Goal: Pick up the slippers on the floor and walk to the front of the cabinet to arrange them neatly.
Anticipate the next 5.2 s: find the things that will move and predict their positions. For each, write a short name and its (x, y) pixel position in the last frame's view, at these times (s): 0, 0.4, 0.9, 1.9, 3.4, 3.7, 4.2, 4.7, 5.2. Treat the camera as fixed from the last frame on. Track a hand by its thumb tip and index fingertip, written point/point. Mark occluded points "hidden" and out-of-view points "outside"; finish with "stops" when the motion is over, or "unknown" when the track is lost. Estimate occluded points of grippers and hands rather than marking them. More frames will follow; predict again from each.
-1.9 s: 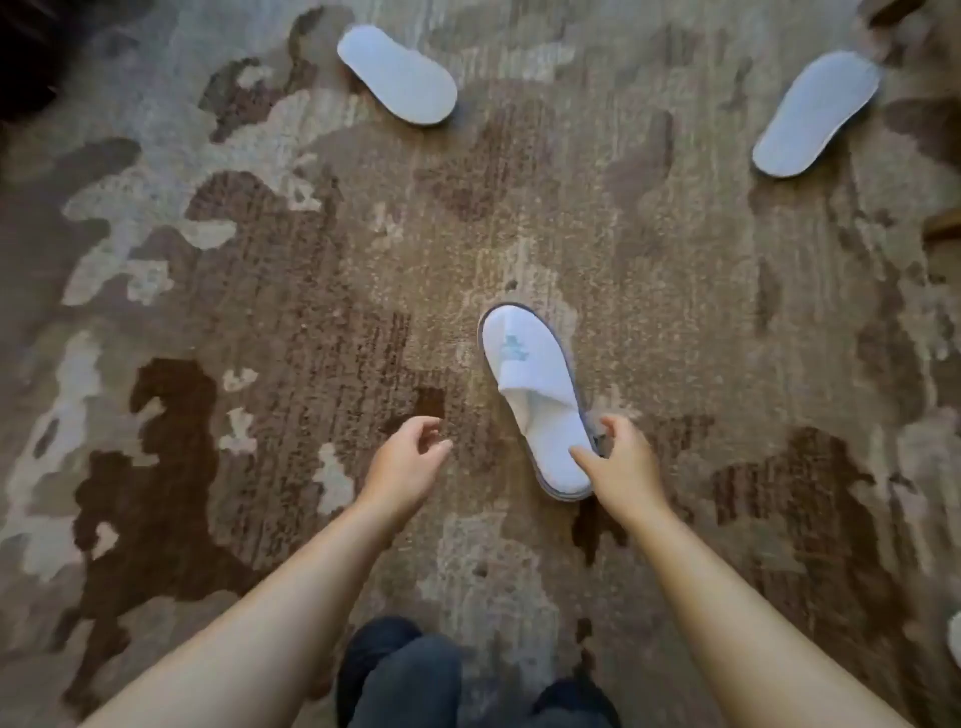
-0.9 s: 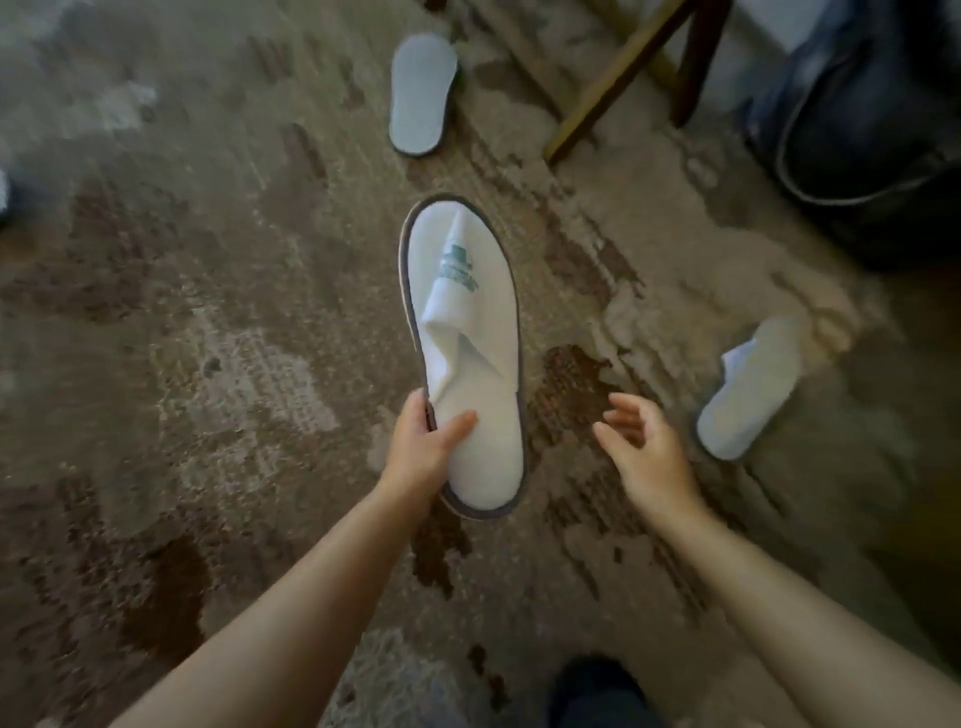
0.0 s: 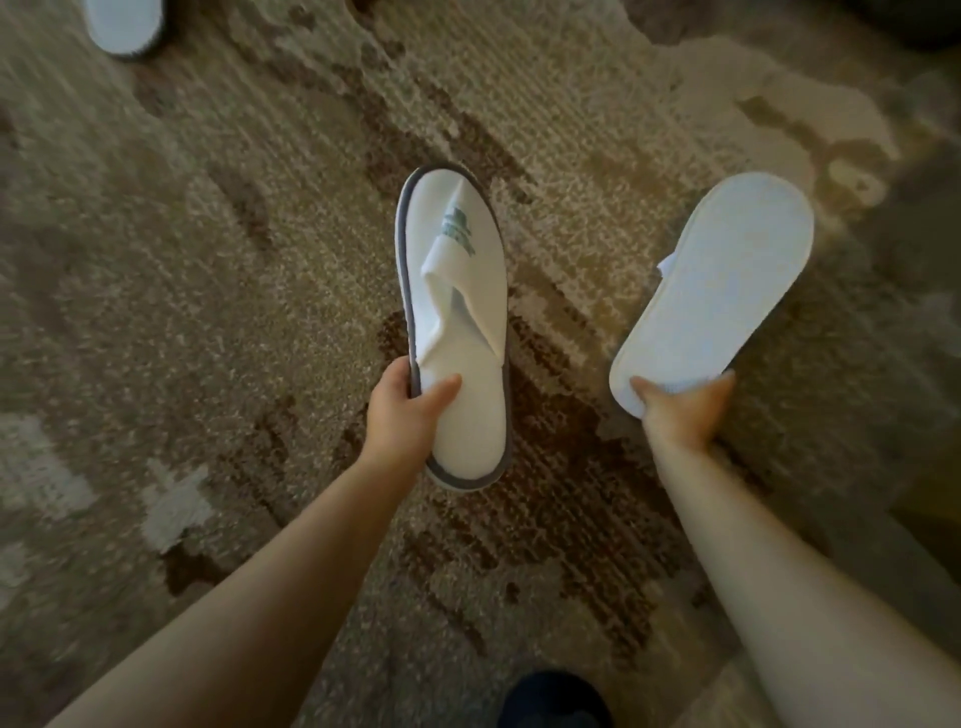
white slipper with green logo: (455, 327) (384, 210) hidden hidden hidden hidden outside outside outside
white slipper with green logo: (716, 293) (887, 90) hidden hidden hidden hidden outside outside outside
left hand: (455, 368)/(448, 360) (387, 326)/(364, 292) unknown
right hand: (629, 374)/(709, 366) (786, 332)/(813, 327) unknown

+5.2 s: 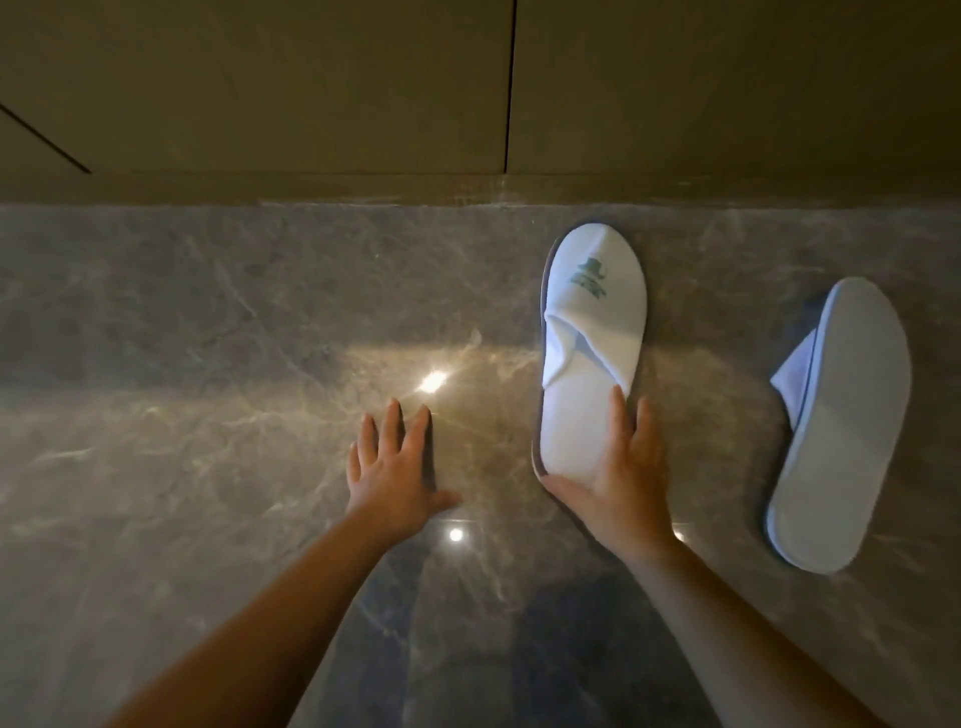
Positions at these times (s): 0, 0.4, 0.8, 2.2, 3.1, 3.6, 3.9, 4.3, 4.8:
white slipper with green logo: (590, 357) (592, 329) (599, 333) (699, 357) (604, 324) (598, 327) (596, 328) (584, 321) (585, 321)
white slipper with green logo: (841, 423) (841, 423) (841, 423) (784, 332) (450, 370) (452, 343) (455, 330) stops
left hand: (461, 485)/(417, 395) (458, 491)/(419, 394) (458, 491)/(421, 394) (811, 468)/(786, 428) (483, 477)/(409, 380) (487, 476)/(456, 368) (487, 462)/(459, 361) stops
right hand: (537, 471)/(617, 384) (549, 454)/(600, 383) (559, 454)/(615, 389) (804, 493)/(838, 464) (554, 427)/(645, 361) (559, 432)/(631, 365) (543, 434)/(620, 372) (544, 432)/(610, 365) (539, 429)/(609, 366)

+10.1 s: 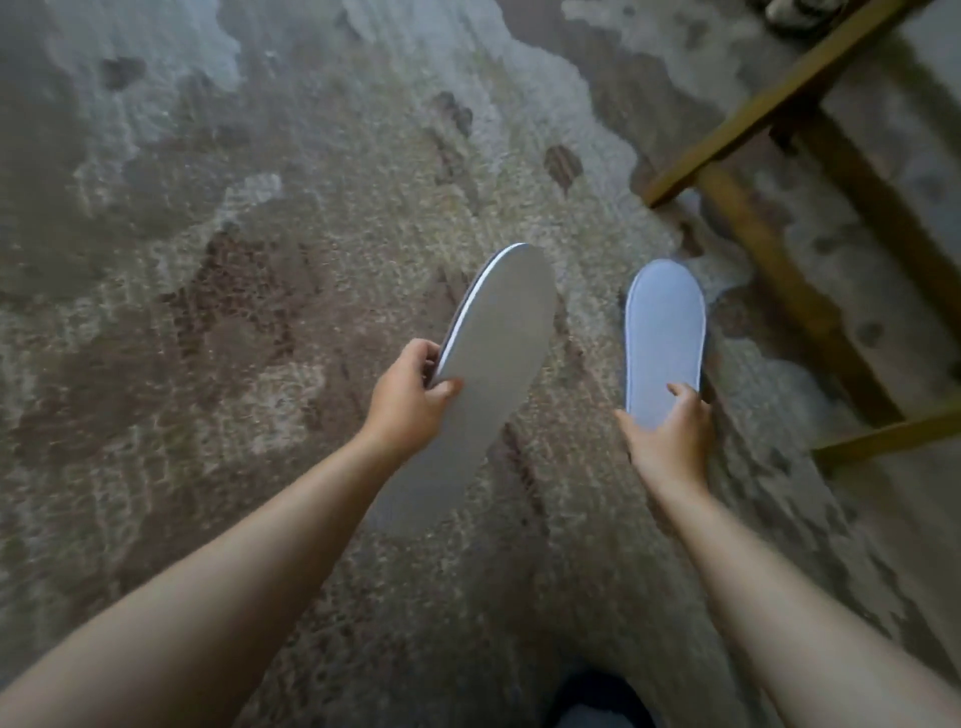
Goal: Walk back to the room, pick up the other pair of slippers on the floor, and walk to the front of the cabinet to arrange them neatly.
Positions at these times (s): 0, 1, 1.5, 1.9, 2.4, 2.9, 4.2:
white slipper with green logo: (468, 387) (672, 304) hidden hidden hidden hidden hidden
white slipper with green logo: (665, 345) (911, 222) hidden hidden hidden hidden hidden
left hand: (460, 377)/(454, 363) (647, 232)/(715, 139) unknown
right hand: (616, 411)/(669, 384) outside unknown

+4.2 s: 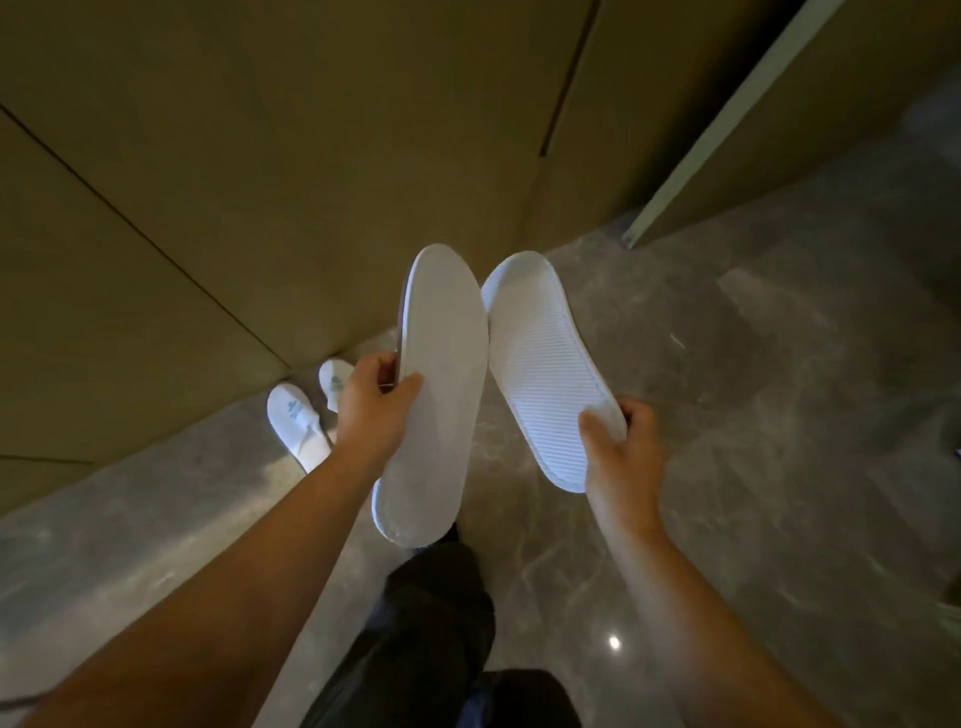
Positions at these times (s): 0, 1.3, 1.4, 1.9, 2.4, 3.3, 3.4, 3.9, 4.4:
white slipper with green logo: (434, 395) (481, 361) (481, 361) (449, 374) (433, 377) (414, 376) (409, 377) stops
white slipper with green logo: (547, 371) (522, 347) stops
left hand: (414, 368)/(408, 361) (478, 359)/(478, 349) (483, 365)/(485, 352) (451, 380)/(441, 374) (417, 396)/(397, 381) (395, 435)/(372, 411) (394, 435)/(372, 411) (395, 434)/(373, 410) (424, 414)/(407, 391)
right hand: (585, 411)/(599, 402) (479, 352)/(491, 340) (476, 347)/(492, 337) (452, 348)/(440, 356) (433, 372)/(436, 367) (418, 423)/(421, 387) (413, 424)/(417, 388) (405, 425)/(411, 390) (428, 400)/(437, 377)

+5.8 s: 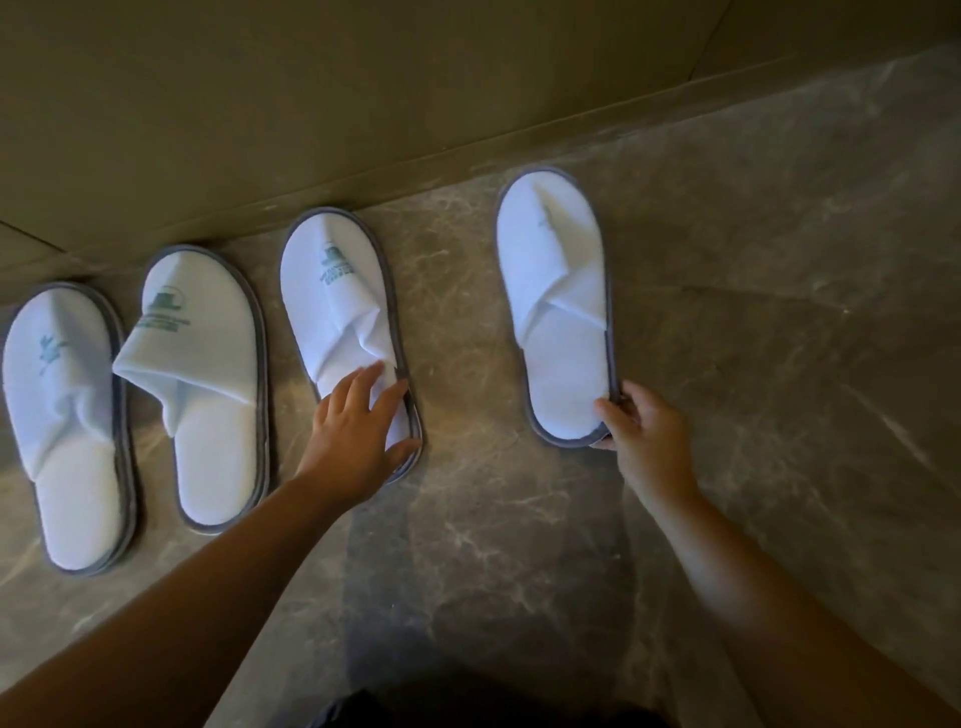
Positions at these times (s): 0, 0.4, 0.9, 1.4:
white slipper with green logo: (557, 308) (529, 306) (474, 304) (475, 306)
left hand: (417, 439)/(401, 375) (419, 448)/(398, 372) (421, 471)/(400, 374) (417, 471)/(400, 377)
right hand: (592, 397)/(594, 392) (502, 425)/(574, 343) (471, 428)/(513, 344) (465, 431)/(512, 351)

